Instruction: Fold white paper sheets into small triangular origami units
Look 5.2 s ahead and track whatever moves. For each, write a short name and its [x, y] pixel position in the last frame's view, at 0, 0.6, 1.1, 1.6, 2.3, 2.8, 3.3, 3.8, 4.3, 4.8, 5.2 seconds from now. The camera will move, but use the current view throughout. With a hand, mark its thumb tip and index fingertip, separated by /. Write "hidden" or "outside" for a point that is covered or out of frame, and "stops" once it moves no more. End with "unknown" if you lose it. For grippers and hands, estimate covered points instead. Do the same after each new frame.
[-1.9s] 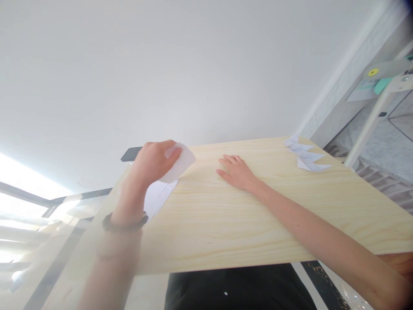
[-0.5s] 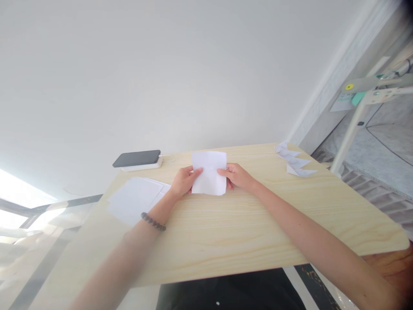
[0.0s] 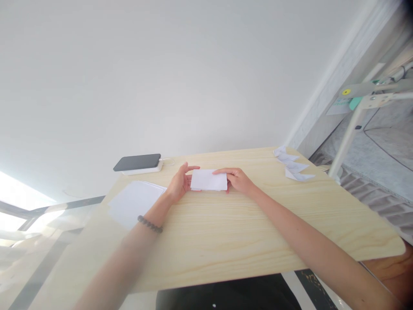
white paper sheet: [209, 180] [207, 182] [207, 181] [207, 183] [208, 185] [208, 185] [208, 187] [210, 189] [211, 192] [201, 182] [209, 189]
left hand: [193, 166]/[201, 168] [202, 174]/[200, 173] [202, 171]/[202, 170] [202, 173]/[202, 172] [202, 175]/[202, 174] [201, 176]/[202, 173] [203, 177]/[204, 176] [206, 178]/[205, 177] [208, 180]/[207, 180] [196, 174]/[196, 174] [205, 178]/[204, 178]
right hand: [224, 177]/[213, 175] [216, 176]/[215, 177] [216, 175]/[215, 178] [216, 177]/[216, 180] [217, 179]/[215, 181] [217, 180]/[215, 180] [217, 179]/[216, 181] [212, 178]/[211, 178] [213, 180]/[212, 182] [227, 175]/[228, 181] [217, 178]/[215, 181]

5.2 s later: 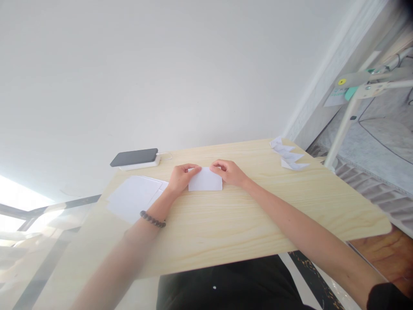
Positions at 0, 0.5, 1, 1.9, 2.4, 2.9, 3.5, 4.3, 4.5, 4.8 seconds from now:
white paper sheet: [205, 180] [208, 188] [211, 187] [212, 184] [205, 186] [205, 186] [217, 181] [204, 191] [214, 183] [217, 181]
left hand: [201, 169]/[200, 170] [206, 174]/[206, 177] [205, 176]/[203, 179] [202, 173]/[204, 175] [205, 174]/[205, 178] [203, 174]/[203, 178] [200, 176]/[202, 180] [204, 177]/[204, 181] [202, 175]/[203, 182] [198, 176]/[202, 183]
right hand: [213, 169]/[212, 172] [212, 175]/[210, 178] [215, 175]/[213, 178] [217, 171]/[216, 175] [218, 174]/[217, 177] [215, 170]/[215, 177] [223, 168]/[223, 174] [211, 176]/[209, 180] [219, 169]/[218, 173] [223, 167]/[222, 171]

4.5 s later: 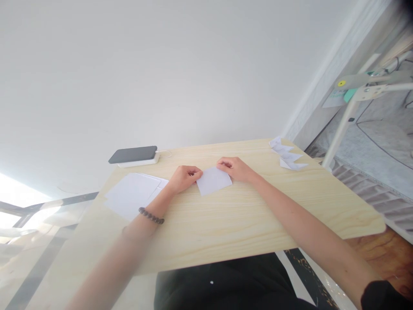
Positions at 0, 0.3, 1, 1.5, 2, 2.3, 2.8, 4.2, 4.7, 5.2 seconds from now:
white paper sheet: [214, 181] [217, 179] [206, 183] [208, 175] [207, 178] [208, 179] [208, 178] [203, 186] stops
left hand: [202, 173]/[203, 180] [198, 174]/[202, 181] [203, 172]/[205, 176] [204, 177]/[206, 169] [202, 176]/[207, 171] [202, 176]/[207, 169] [202, 177]/[208, 170] [204, 175]/[204, 175] stops
right hand: [219, 167]/[218, 171] [223, 166]/[222, 170] [218, 170]/[217, 175] [215, 169]/[215, 168] [216, 176]/[208, 171] [218, 176]/[208, 172] [219, 176]/[208, 174] [213, 176]/[211, 174] [212, 178]/[211, 181] [213, 176]/[215, 179]

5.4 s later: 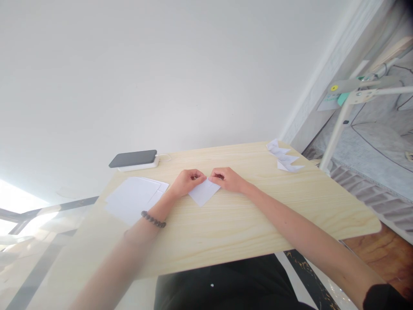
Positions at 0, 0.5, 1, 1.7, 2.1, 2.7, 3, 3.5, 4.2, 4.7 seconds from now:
white paper sheet: [203, 191] [204, 191] [207, 187] [208, 185] [206, 183] [202, 186] [203, 187] [204, 185] stops
right hand: [211, 179]/[215, 183] [212, 179]/[214, 182] [213, 175]/[215, 179] [215, 171]/[215, 175] [215, 171]/[215, 175] [215, 176]/[211, 179] [215, 175]/[210, 178] [215, 174]/[213, 179] [216, 172]/[216, 176] [217, 171]/[216, 176]

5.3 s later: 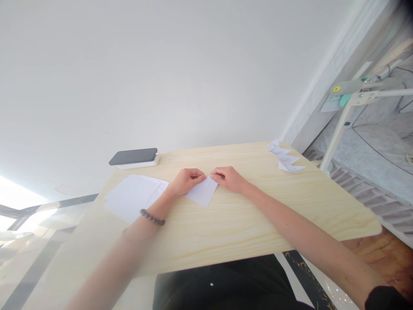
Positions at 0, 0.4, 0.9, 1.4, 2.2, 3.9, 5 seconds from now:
white paper sheet: [203, 190] [206, 188] [211, 184] [209, 183] [208, 170] stops
right hand: [214, 177]/[212, 181] [215, 174]/[213, 178] [219, 169]/[218, 173] [219, 170]/[217, 164] [212, 184]/[210, 179] [214, 170]/[221, 172] [218, 170]/[222, 173]

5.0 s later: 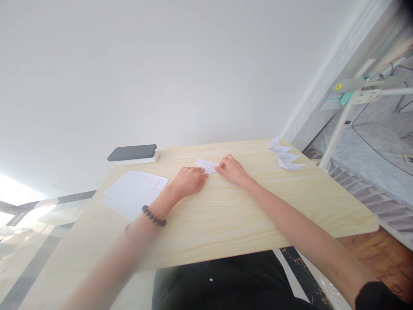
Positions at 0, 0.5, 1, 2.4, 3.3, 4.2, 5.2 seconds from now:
right hand: [218, 167]/[221, 170] [215, 172]/[219, 165] [221, 169]/[221, 164] [224, 167]/[221, 162] [217, 172]/[217, 164] [227, 166]/[219, 159] [228, 166]/[218, 159]

